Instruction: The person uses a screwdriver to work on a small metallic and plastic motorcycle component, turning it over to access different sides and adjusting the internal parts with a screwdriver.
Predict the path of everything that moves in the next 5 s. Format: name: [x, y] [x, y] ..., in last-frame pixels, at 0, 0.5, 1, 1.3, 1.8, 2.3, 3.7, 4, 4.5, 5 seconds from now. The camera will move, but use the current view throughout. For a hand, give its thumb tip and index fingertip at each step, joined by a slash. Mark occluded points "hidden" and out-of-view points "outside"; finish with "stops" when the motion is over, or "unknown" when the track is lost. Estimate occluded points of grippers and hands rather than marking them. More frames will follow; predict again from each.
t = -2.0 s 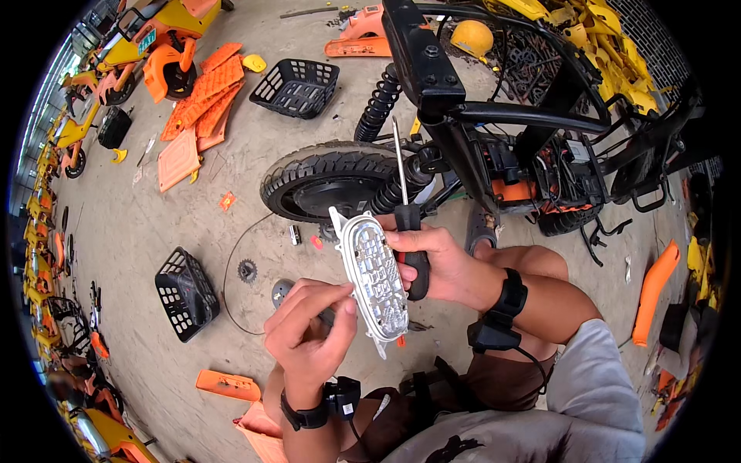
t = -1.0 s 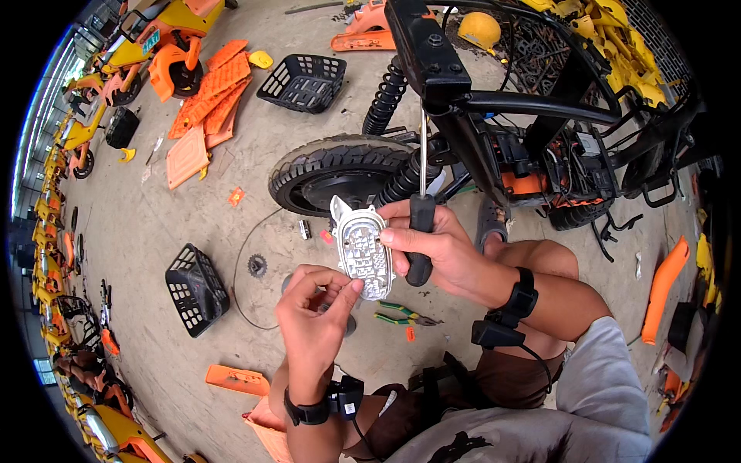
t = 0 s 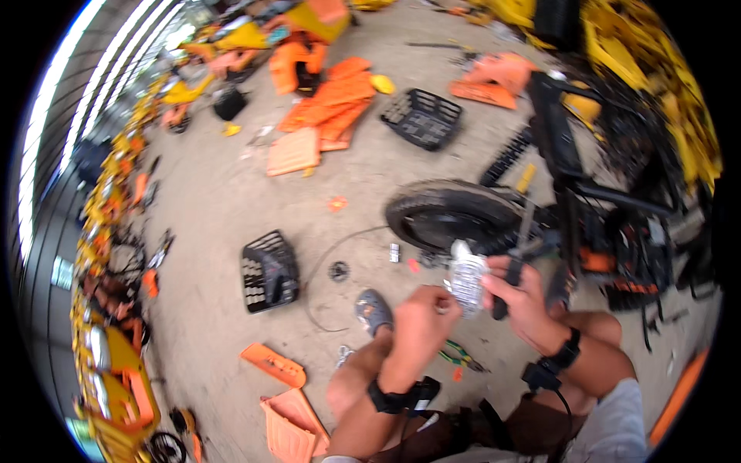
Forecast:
white and chrome oval lamp assembly: [465, 279] [472, 276] [471, 275] [473, 286] [461, 303] [466, 301] stops
left hand: [451, 302]/[444, 296] [459, 298]/[447, 295] [451, 294]/[442, 292] [418, 284]/[421, 299] [438, 281]/[439, 268] [446, 295]/[447, 263] [453, 292]/[455, 261] [454, 292]/[456, 260] [449, 295]/[459, 267] [447, 295]/[455, 267]

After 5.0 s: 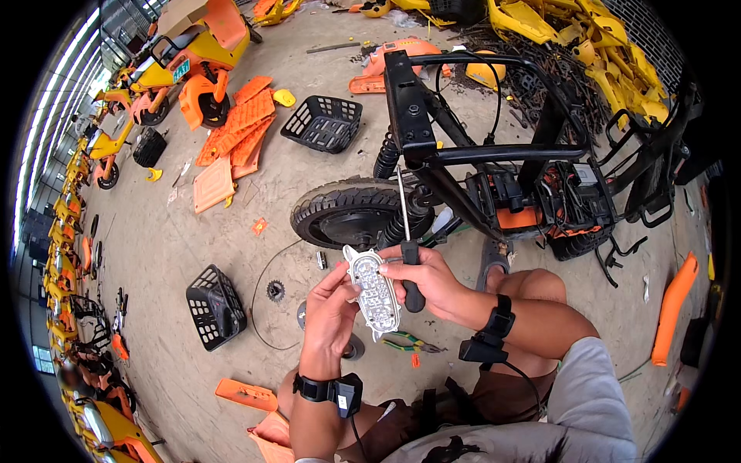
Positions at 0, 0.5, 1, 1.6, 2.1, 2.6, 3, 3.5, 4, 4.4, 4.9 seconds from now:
left hand: [354, 292]/[358, 264] [354, 291]/[358, 263] [355, 293]/[358, 262] [355, 293]/[361, 264] [359, 299]/[362, 263] [355, 294]/[352, 258] [335, 280]/[339, 269] [313, 276]/[311, 263] [335, 275]/[332, 263] [351, 288]/[341, 256] [354, 292]/[342, 257]

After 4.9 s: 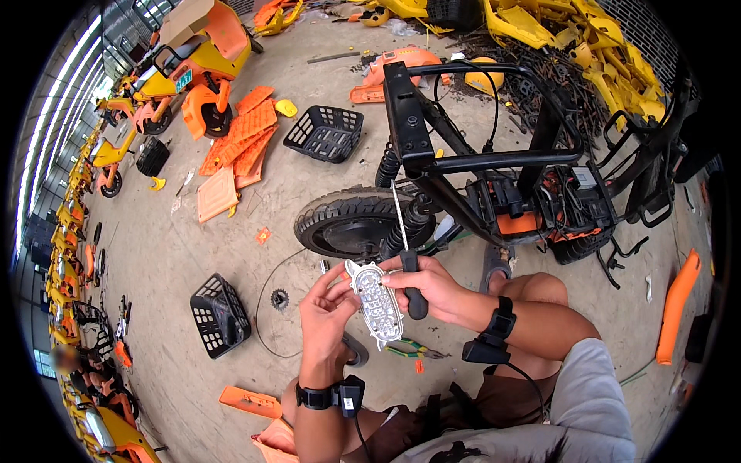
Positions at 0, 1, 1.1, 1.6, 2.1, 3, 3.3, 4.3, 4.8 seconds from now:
white and chrome oval lamp assembly: [376, 302] [365, 296] [363, 292] [346, 263] [369, 300] [354, 284] [359, 269] stops
black-handled screwdriver: [408, 253] [392, 256] [390, 259] [391, 253] [384, 286] [406, 260] [411, 252] [399, 256] [397, 249]
left hand: [357, 299]/[346, 265] [351, 305]/[361, 304] [349, 303]/[358, 296] [350, 297]/[356, 291] [354, 312]/[343, 308] [354, 297]/[359, 310] [360, 284]/[366, 281] [356, 294]/[335, 283] [361, 294]/[329, 273]
right hand: [385, 278]/[378, 272] [375, 271]/[362, 264] [373, 280]/[365, 263] [372, 281]/[379, 279] [388, 306]/[376, 284] [389, 284]/[373, 272] [388, 270]/[380, 258] [375, 278]/[372, 262] [379, 279]/[374, 257]

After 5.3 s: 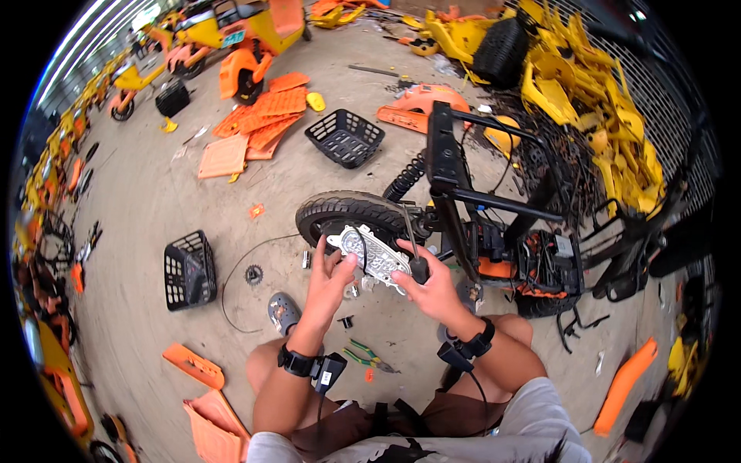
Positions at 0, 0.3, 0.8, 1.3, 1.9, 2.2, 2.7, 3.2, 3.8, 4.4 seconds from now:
white and chrome oval lamp assembly: [373, 256] [375, 254] [376, 249] [359, 261] [334, 266] [325, 270] [313, 277] [316, 275] stops
black-handled screwdriver: [416, 256] [411, 262] [426, 249] [405, 265] [389, 273] [382, 283] [372, 283] [365, 289] stops
left hand: [348, 254]/[326, 239] [345, 249]/[324, 226] [325, 253]/[311, 230] [327, 246]/[353, 226] [294, 243]/[330, 218] [288, 248]/[322, 223] [279, 254]/[320, 237] [276, 243]/[327, 244] [281, 244]/[333, 251] [280, 244]/[332, 252]
right hand: [395, 274]/[398, 247] [394, 276]/[401, 250] [398, 265]/[399, 248] [382, 282]/[376, 268] [390, 284]/[378, 274] [394, 299]/[382, 273] [386, 302]/[377, 273] [381, 307]/[375, 281] stops

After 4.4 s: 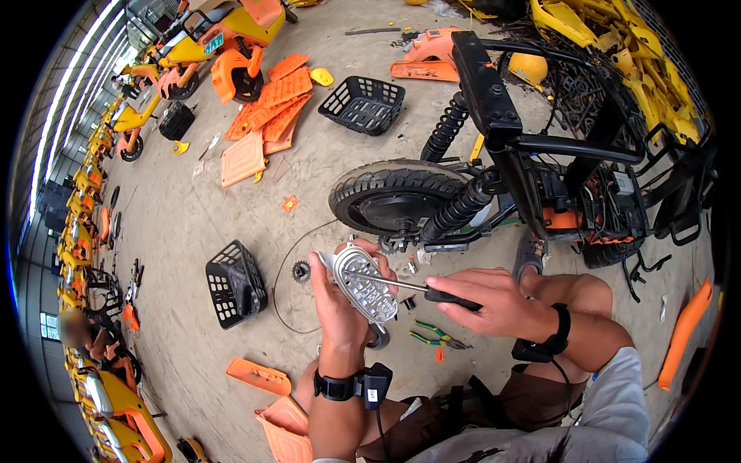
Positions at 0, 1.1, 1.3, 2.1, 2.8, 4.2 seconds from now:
white and chrome oval lamp assembly: [364, 285] [367, 287] [367, 287] [368, 284] [377, 284] [421, 261]
black-handled screwdriver: [421, 289] [422, 288] [422, 290] [425, 290] [432, 282] [463, 248]
left hand: [306, 253]/[373, 248] [311, 254]/[376, 250] [307, 255]/[374, 252] [312, 253]/[378, 250] [325, 247]/[388, 248] [392, 236]/[412, 217]
right hand: [445, 306]/[431, 278] [447, 305]/[432, 279] [446, 307]/[431, 281] [448, 306]/[434, 279] [455, 298]/[442, 271] [445, 280]/[444, 249]

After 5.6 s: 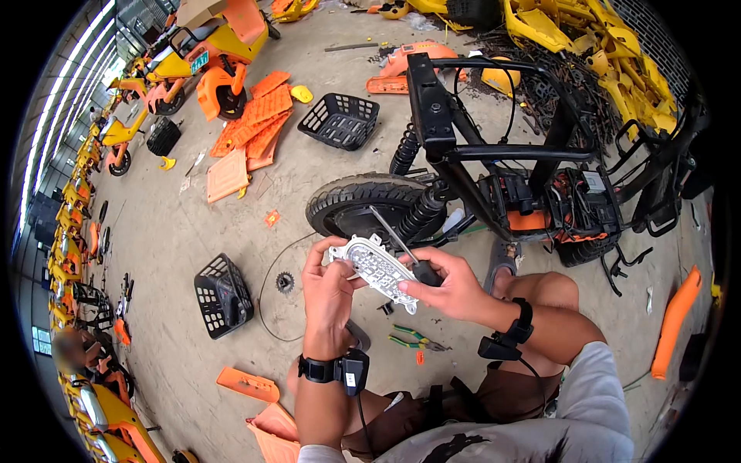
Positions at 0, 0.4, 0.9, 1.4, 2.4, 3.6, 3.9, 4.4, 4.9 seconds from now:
left hand: [345, 263]/[342, 238] [353, 261]/[350, 237] [352, 267]/[346, 237] [351, 266]/[341, 233] [358, 265]/[344, 228] [361, 267]/[340, 221] stops

